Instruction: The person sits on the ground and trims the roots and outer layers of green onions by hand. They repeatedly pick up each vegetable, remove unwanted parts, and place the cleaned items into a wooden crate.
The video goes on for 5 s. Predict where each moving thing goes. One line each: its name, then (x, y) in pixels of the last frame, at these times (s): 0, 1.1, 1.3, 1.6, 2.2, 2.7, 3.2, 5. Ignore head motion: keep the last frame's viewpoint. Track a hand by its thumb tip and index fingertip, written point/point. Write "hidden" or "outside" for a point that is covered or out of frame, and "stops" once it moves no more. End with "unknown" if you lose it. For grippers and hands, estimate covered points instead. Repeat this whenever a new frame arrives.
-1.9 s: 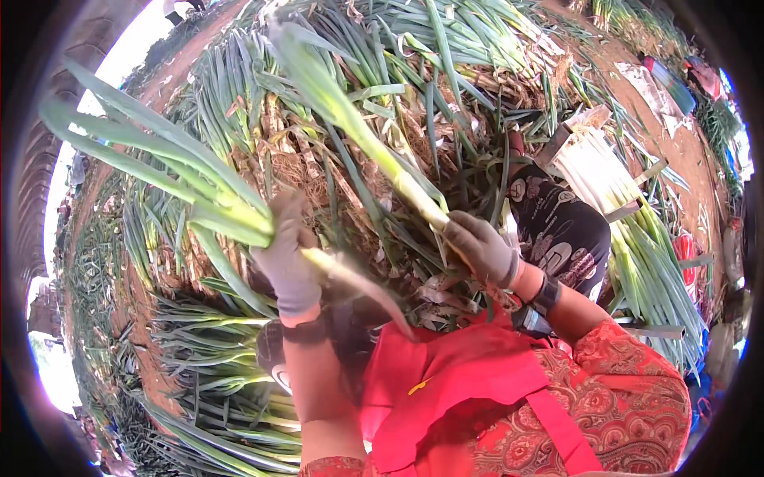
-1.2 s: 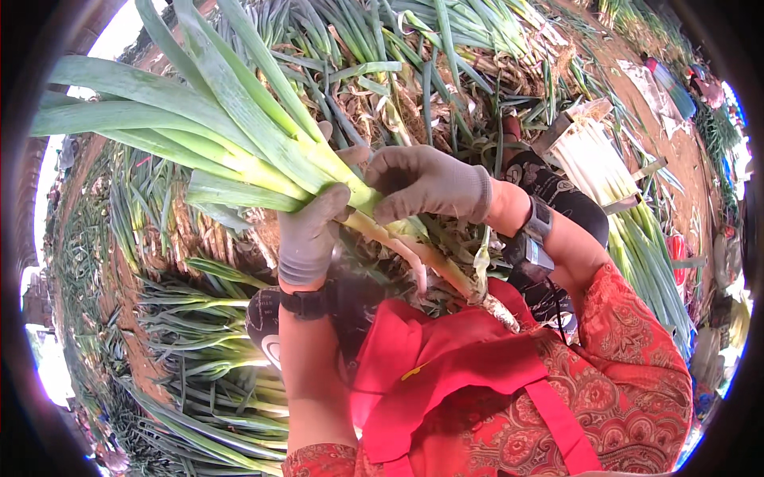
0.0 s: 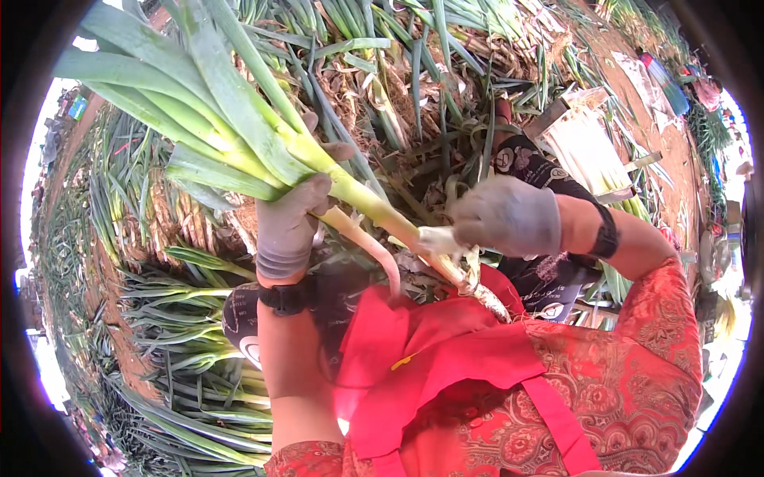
green onion with a curved white stalk: (257, 169) (340, 234) (342, 236) (348, 227) (325, 202) (318, 174) (195, 154) (163, 400)
green onion with a long thick stalk: (334, 179) (320, 187) (323, 188) (336, 179) (355, 170) (376, 173) (252, 147) (166, 390)
left hand: (325, 181)/(309, 120) (321, 214)/(319, 124) (325, 224)/(330, 133) (339, 198)/(333, 121) (381, 217)/(363, 129) (377, 184)/(369, 133) (245, 134)/(266, 110) (157, 401)/(123, 377)
right hand: (476, 241)/(470, 234) (443, 236)/(440, 225) (480, 203)/(479, 194) (445, 241)/(436, 234) (466, 240)/(466, 235) (448, 216)/(419, 239) (396, 151)/(330, 250) (371, 282)/(365, 247)

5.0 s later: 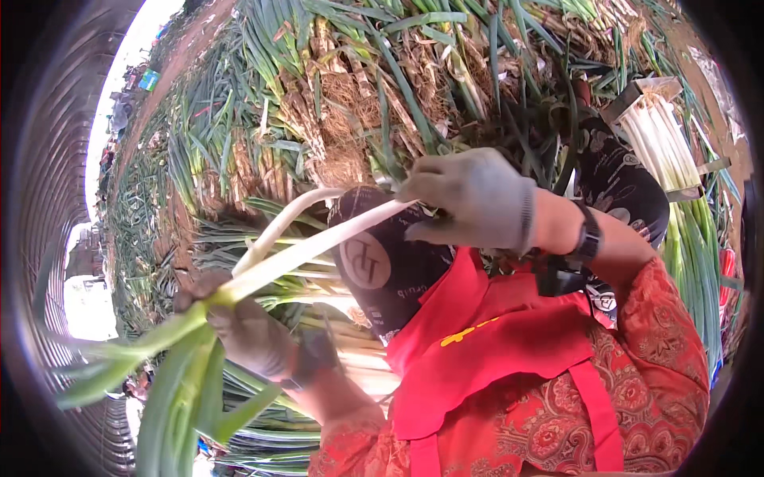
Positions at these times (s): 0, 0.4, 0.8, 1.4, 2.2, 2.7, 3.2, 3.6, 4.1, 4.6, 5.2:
green onion with a curved white stalk: (215, 312) (248, 322) (258, 328) (302, 355) (299, 363) (249, 329) (225, 323) (229, 334) (235, 327) (244, 325) (207, 295)
green onion with a long thick stalk: (221, 298) (258, 340) (278, 351) (332, 374) (326, 384) (271, 344) (231, 322) (225, 310) (232, 300) (233, 308) (174, 284)
left hand: (209, 311)/(183, 290) (258, 352)/(242, 361) (275, 383)/(260, 383) (353, 425)/(338, 435) (349, 429)/(329, 440) (238, 381)/(246, 395) (208, 348)/(194, 338) (209, 325)/(198, 312) (220, 319)/(203, 302) (228, 320)/(211, 303) (168, 291)/(170, 269)
right hand: (430, 230)/(428, 197) (374, 252)/(371, 238) (443, 144)/(443, 155) (396, 274)/(387, 263) (491, 112)/(492, 111) (389, 239)/(377, 224) (389, 218)/(388, 202) (363, 230)/(360, 210) (392, 212)/(393, 202) (491, 148)/(496, 145) (356, 223)/(355, 200)

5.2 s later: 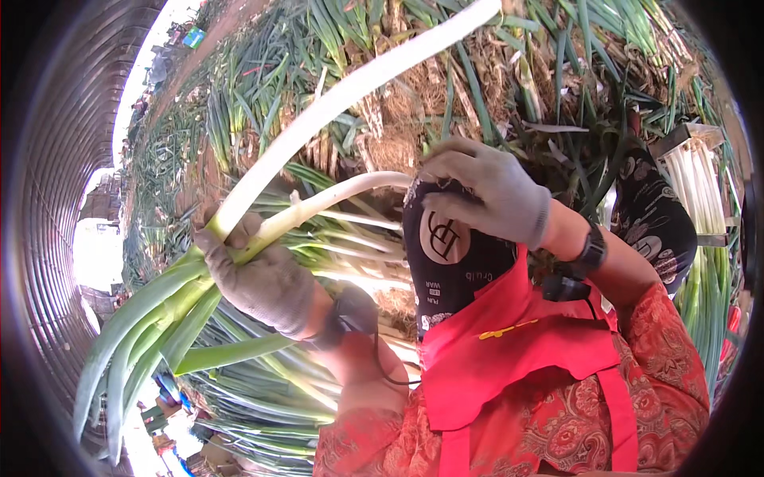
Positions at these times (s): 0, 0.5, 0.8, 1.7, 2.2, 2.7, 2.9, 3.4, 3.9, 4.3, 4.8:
green onion with a curved white stalk: (248, 248) (252, 157) (463, 80) (665, 175) (580, 40) hidden hidden (707, 264) (696, 265) (695, 262) (693, 248)
green onion with a long thick stalk: (217, 229) (243, 137) (407, 64) (530, 63) (531, 23) hidden hidden (713, 261) (710, 256) stops
left hand: (204, 237)/(210, 213) (226, 137)/(234, 117) (395, 63)/(412, 45) unknown
right hand: (437, 200)/(439, 177) (421, 245)/(424, 213) (402, 75)/(395, 64) (550, 60)/(522, 65) (509, 73)/(540, 23) unknown

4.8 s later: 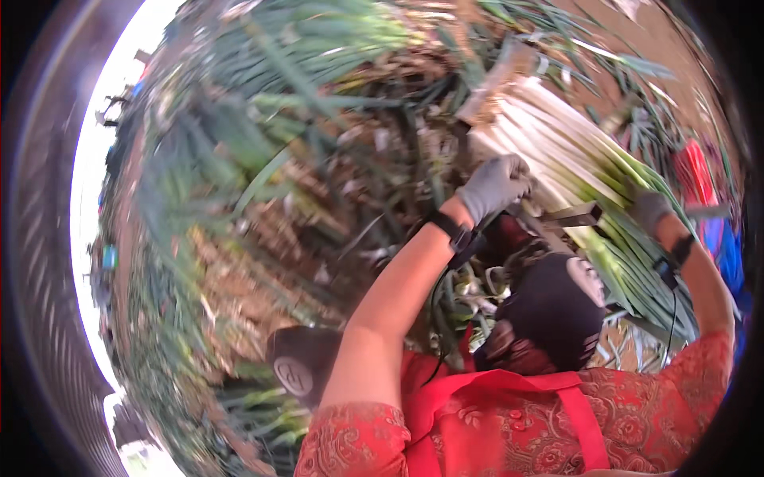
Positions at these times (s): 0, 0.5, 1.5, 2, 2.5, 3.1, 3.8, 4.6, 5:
bunch of unpeeled green onions: (191, 233) (191, 233) (223, 271) (199, 275) (257, 265) (238, 299) stops
green onion with a dirty brown sheath: hidden hidden hidden hidden (269, 221) (268, 275) (330, 282) (300, 321) (313, 324)
left hand: (530, 185)/(519, 172) (246, 320)/(250, 310) (228, 349)/(229, 344) (214, 304)/(222, 291) (310, 265)/(308, 255) (268, 272)/(280, 261) (386, 328)/(389, 326) (379, 332)/(385, 337) (345, 342)/(338, 337)
right hand: (626, 208)/(628, 177) (407, 275)/(395, 245) (260, 315)/(271, 310) (225, 322)/(234, 314) (346, 259)/(351, 243) (391, 352)/(388, 331) (309, 284)/(321, 285) (287, 324)/(298, 321) (291, 333)/(305, 324)

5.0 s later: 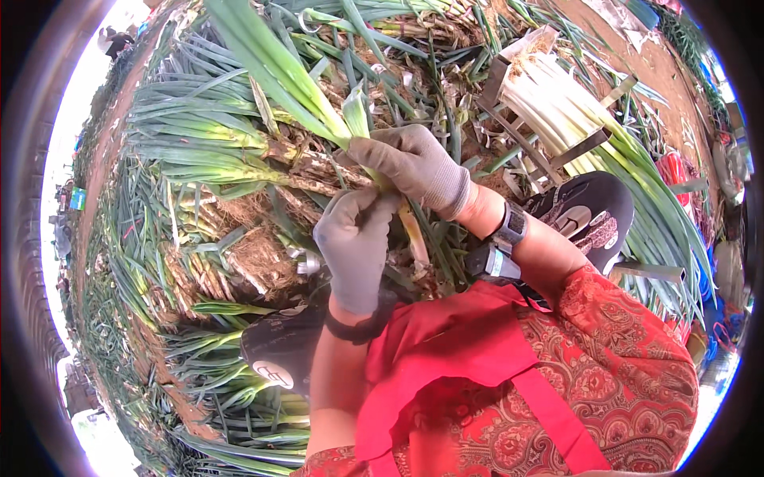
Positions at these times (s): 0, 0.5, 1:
green onion with a dirty brown sheath: (364, 161) (397, 111) (341, 176)
left hand: (390, 198)/(380, 193) (418, 277)/(414, 277) (373, 189)/(376, 192)
right hand: (353, 144)/(351, 164) (387, 93)/(377, 120) (349, 158)/(325, 175)

